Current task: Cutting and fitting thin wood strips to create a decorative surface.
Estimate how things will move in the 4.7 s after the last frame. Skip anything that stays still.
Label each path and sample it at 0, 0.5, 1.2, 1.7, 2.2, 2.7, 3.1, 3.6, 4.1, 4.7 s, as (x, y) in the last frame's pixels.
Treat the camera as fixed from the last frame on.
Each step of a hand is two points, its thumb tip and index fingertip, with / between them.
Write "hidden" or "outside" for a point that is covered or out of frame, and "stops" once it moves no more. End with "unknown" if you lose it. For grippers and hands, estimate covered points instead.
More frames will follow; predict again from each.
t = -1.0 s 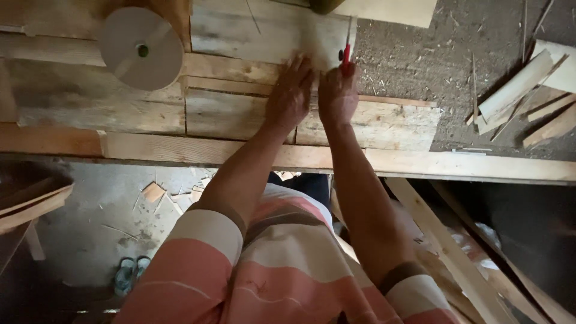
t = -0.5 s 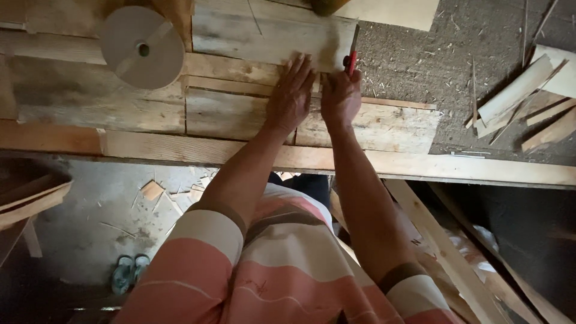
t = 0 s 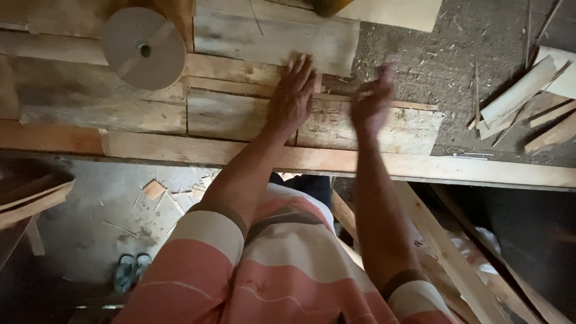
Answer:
red utility knife: (385, 74) (343, 68) (341, 66) (345, 69) (402, 73) (510, 132) (503, 143) (505, 123) (481, 113) (481, 108)
left hand: (311, 93)/(314, 70) (309, 90)/(317, 69) (306, 93)/(313, 72) (309, 93)/(317, 70) (310, 91)/(317, 69) (308, 89)/(313, 68) (301, 89)/(309, 67) (319, 118)/(325, 94) (348, 134)/(334, 108) (299, 108)/(271, 88)
right hand: (383, 82)/(381, 81) (330, 83)/(334, 75) (331, 87)/(331, 76) (333, 89)/(331, 79) (388, 81)/(383, 90) (485, 135)/(486, 130) (477, 156)/(483, 144) (486, 138)/(488, 126) (460, 132)/(468, 114) (459, 134)/(469, 101)

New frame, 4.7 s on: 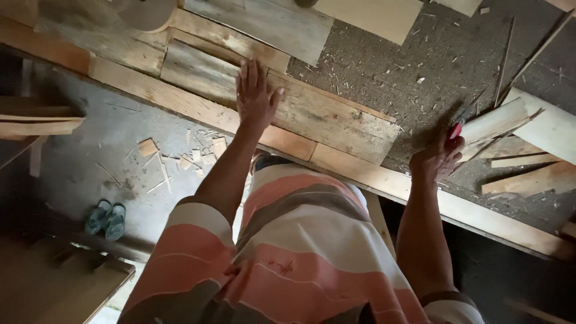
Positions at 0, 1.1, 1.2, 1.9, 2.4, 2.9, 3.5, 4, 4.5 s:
red utility knife: (456, 129) (457, 126) (458, 125) (457, 123) (459, 124) (451, 109) (335, 74) (259, 27) (226, 15)
left hand: (281, 87)/(258, 62) (276, 81)/(268, 61) (274, 74)/(269, 62) (272, 75)/(271, 62) (271, 75)/(271, 61) (266, 76)/(268, 58) (260, 72)/(263, 53) (266, 73)/(260, 48) (265, 65)/(259, 40)
right hand: (432, 152)/(447, 120) (427, 158)/(446, 114) (428, 158)/(447, 114) (427, 160)/(447, 115) (442, 145)/(446, 122) (455, 101)/(441, 116) (330, 81)/(332, 66) (262, 34)/(254, 16) (237, 17)/(219, 3)

